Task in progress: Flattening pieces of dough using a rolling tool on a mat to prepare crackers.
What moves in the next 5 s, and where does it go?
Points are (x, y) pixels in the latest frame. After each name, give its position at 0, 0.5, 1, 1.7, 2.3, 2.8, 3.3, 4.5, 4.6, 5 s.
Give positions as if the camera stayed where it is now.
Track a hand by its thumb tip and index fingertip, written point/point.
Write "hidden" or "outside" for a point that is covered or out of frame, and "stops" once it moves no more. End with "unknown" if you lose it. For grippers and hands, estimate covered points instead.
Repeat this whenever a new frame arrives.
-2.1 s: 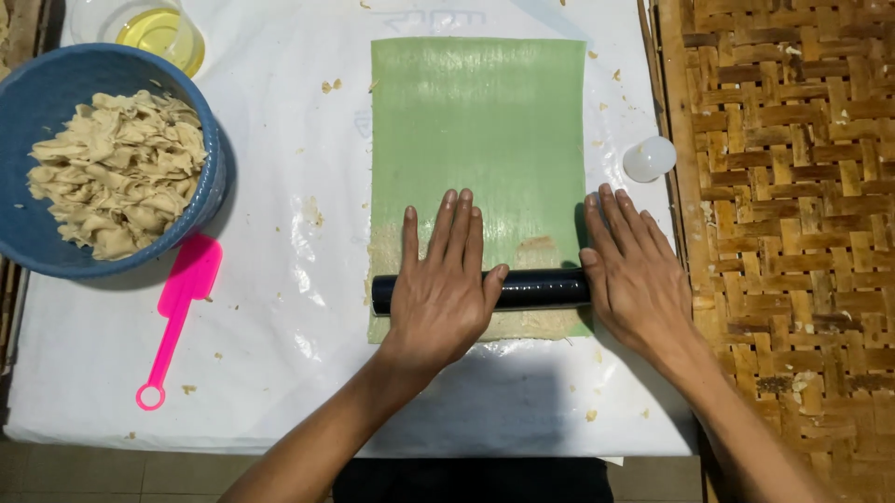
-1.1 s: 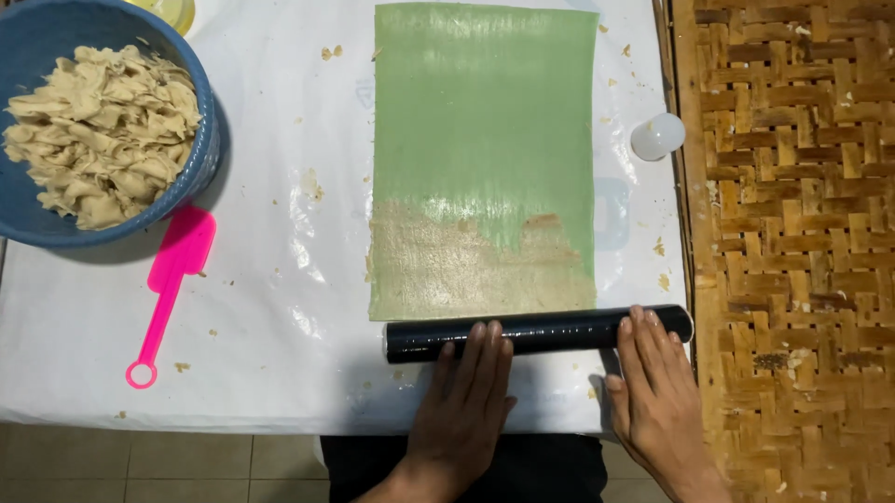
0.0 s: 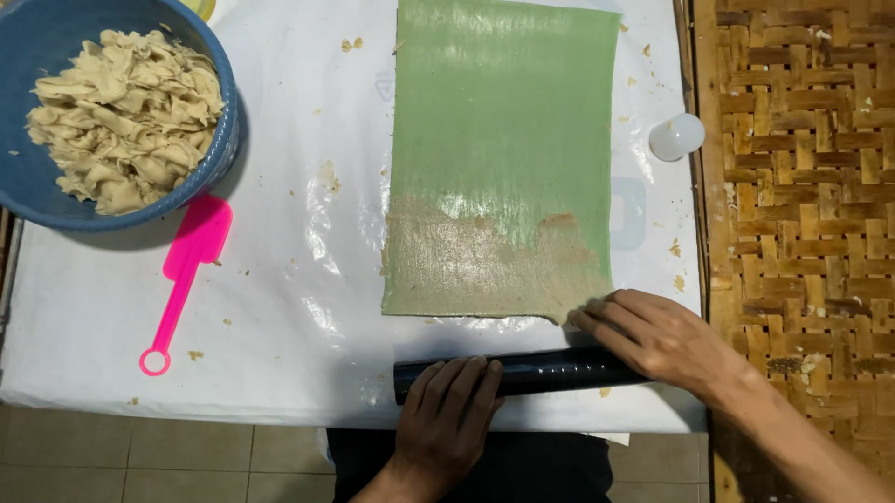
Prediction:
black rolling pin: (545, 372) (546, 371) (548, 368) (550, 366) (548, 367) (550, 363) (552, 362) (551, 293) (545, 291) (542, 280)
left hand: (499, 397)/(495, 364) (500, 396)/(495, 365) (499, 392)/(495, 360) (501, 391)/(497, 359) (500, 390)/(496, 357) (501, 384)/(496, 344) (501, 385)/(496, 343) (509, 322)/(496, 276) (504, 320)/(490, 273) (496, 311)/(483, 263)
right hand: (616, 328)/(581, 314) (579, 328)/(547, 313) (611, 288)/(605, 275) (600, 336)/(590, 304) (633, 317)/(625, 304) (627, 285)/(624, 270) (600, 312)/(592, 297) (746, 230)/(750, 220) (760, 224)/(771, 217) (797, 227)/(811, 211)

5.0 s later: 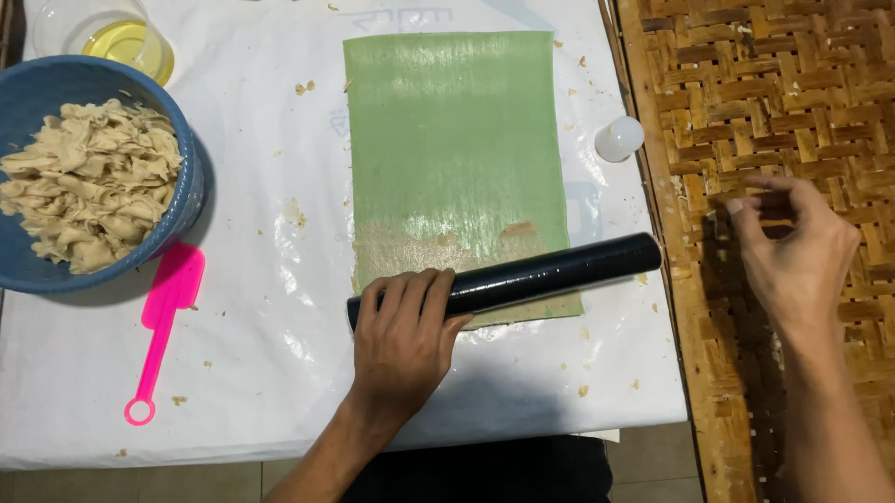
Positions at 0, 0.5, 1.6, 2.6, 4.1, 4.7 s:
black rolling pin: (505, 282) (508, 276) (510, 377) (490, 325) (501, 377) (484, 322)
left hand: (465, 317)/(446, 273) (469, 303)/(463, 257) (480, 402)/(472, 368) (476, 398)/(450, 330) (463, 400)/(457, 380) (458, 351)/(458, 308)
right hand: (745, 206)/(756, 189) (592, 233)/(599, 191) (594, 355)/(594, 326) (575, 347)/(587, 287) (546, 305)/(541, 289) (574, 295)/(572, 272)

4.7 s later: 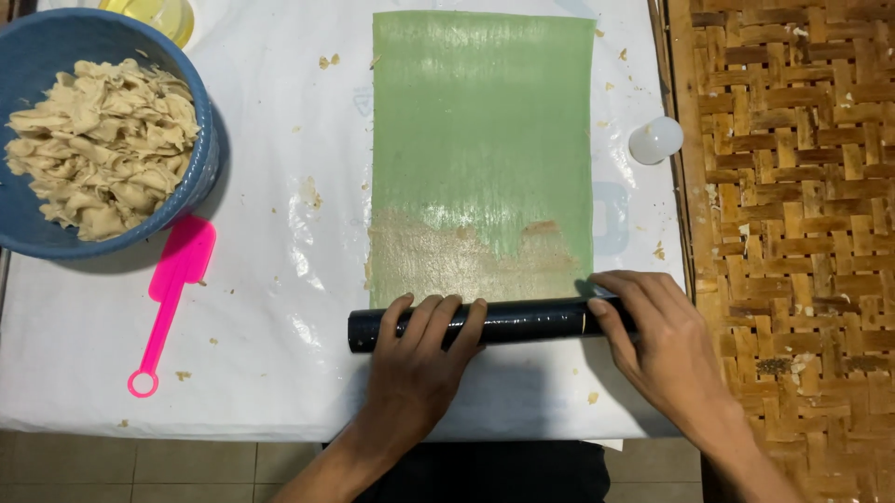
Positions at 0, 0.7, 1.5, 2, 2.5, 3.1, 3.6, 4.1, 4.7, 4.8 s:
black rolling pin: (505, 321) (504, 307) (493, 283) (490, 232) (508, 163) (478, 176) (477, 155) (413, 45) (409, 70) (410, 69)
small lump of beige dough: hidden hidden hidden hidden hidden hidden (77, 67) (230, 133) (484, 260) (478, 255)
left hand: (475, 348)/(480, 304) (495, 326)/(463, 255) (462, 316)/(446, 265) (473, 233)/(433, 170) (479, 157)/(448, 110) (437, 169)/(430, 156) (421, 178)/(429, 157) (376, 150)/(344, 101) (381, 145)/(341, 98) (382, 145)/(343, 98)
right hand: (600, 302)/(600, 279) (579, 292)/(602, 225) (577, 270)/(598, 210) (551, 199)/(563, 142) (589, 31)/(598, 2) (97, 149)/(59, 72) (89, 27)/(103, 24) (313, 96)/(302, 66) (512, 237)/(513, 221) (508, 248)/(508, 217)

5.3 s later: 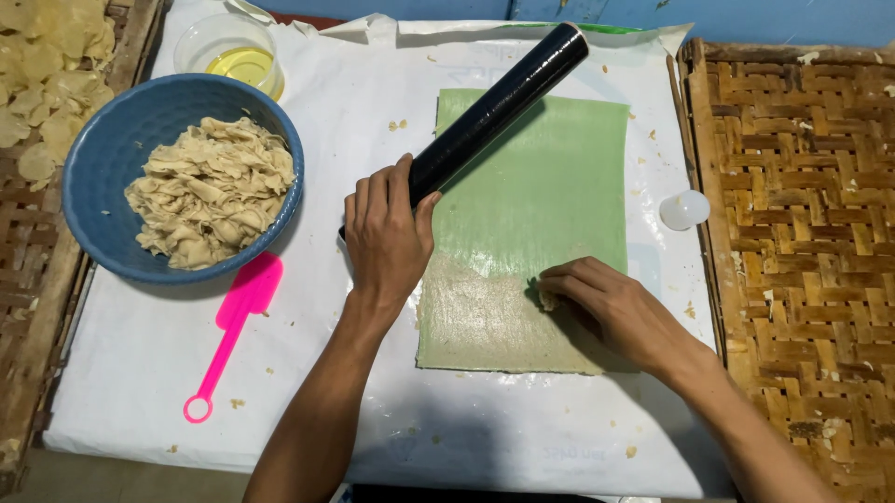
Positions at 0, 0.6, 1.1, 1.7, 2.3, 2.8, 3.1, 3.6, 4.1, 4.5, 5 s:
black rolling pin: (463, 136) (471, 137) (534, 290) (523, 311) (522, 318) (517, 341) (513, 307) (525, 360) (517, 325) (520, 306) (513, 277)
small lump of beige dough: (548, 296) (549, 302) hidden hidden hidden (545, 272) stops
left hand: (435, 196)/(406, 158) (439, 197)/(411, 158) (481, 313)/(483, 261) (486, 336)/(489, 285) (505, 348)/(502, 289) (494, 361)/(497, 309) (510, 285)/(482, 228) (509, 413)/(495, 351) (516, 345)/(494, 282) (502, 327)/(500, 284) (516, 258)/(486, 204)
right hand: (556, 312)/(544, 288) (559, 316)/(547, 290) (603, 318)/(598, 284) (572, 328)/(575, 271) (591, 317)/(592, 278) (583, 348)/(584, 294) (583, 282)/(583, 232) (599, 397)/(602, 340) (578, 322)/(588, 264) (576, 321)/(583, 265) (572, 248)/(572, 201)

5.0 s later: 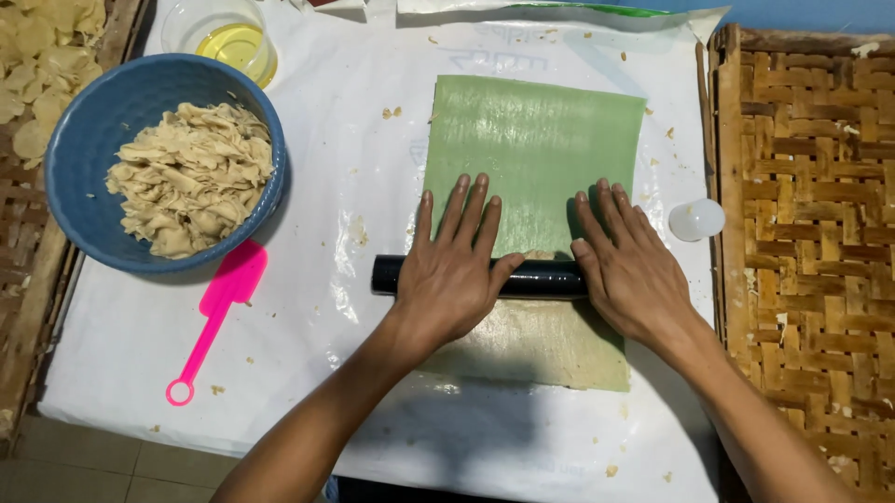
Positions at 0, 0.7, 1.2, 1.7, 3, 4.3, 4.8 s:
black rolling pin: (515, 278) (519, 297) (521, 333) (522, 262) (507, 267) (512, 212) (518, 215)
left hand: (518, 259)/(490, 200) (517, 299)/(485, 236) (474, 343)/(496, 306) (490, 282)/(492, 233) (510, 244)/(487, 189) (514, 132)/(479, 94) (520, 247)/(509, 200)
right hand: (579, 250)/(583, 200) (580, 287)/(591, 231) (582, 347)/(590, 293) (575, 267)/(576, 217) (565, 246)/(575, 194) (560, 133)/(571, 96) (597, 146)/(585, 143)

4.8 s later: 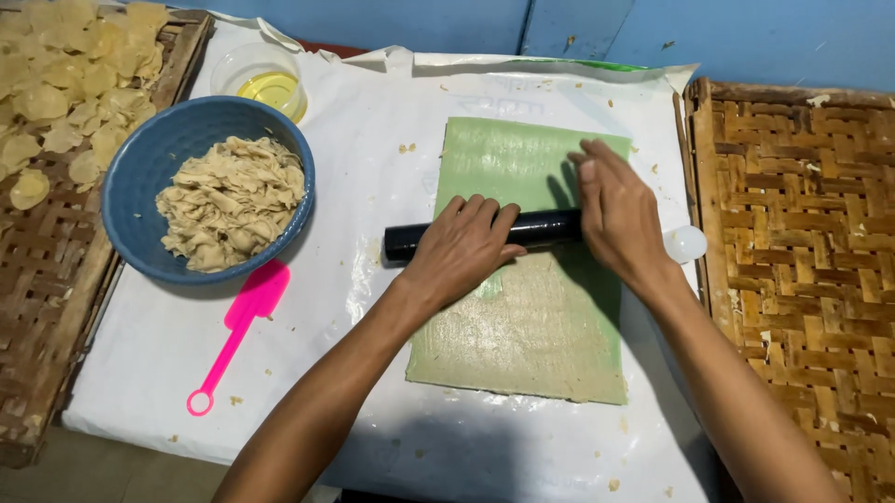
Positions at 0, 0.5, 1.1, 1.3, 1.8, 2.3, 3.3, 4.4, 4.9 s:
black rolling pin: (517, 231) (511, 353) (510, 357) (509, 318) (509, 330) (509, 294) (518, 238) (512, 217) (513, 181)
left hand: (520, 260)/(509, 217) (512, 370)/(503, 310) (512, 382)/(492, 316) (525, 304)/(499, 244) (513, 350)/(493, 283) (502, 302)/(474, 243) (518, 181)/(486, 135) (524, 194)/(495, 151) (518, 168)/(504, 138)
right hand: (588, 168)/(577, 167) (565, 372)/(579, 318) (560, 383)/(585, 326) (564, 310)/(583, 257) (569, 338)/(582, 285) (553, 306)/(571, 253) (569, 175)/(587, 139) (563, 194)/(576, 154) (597, 84)/(601, 73)

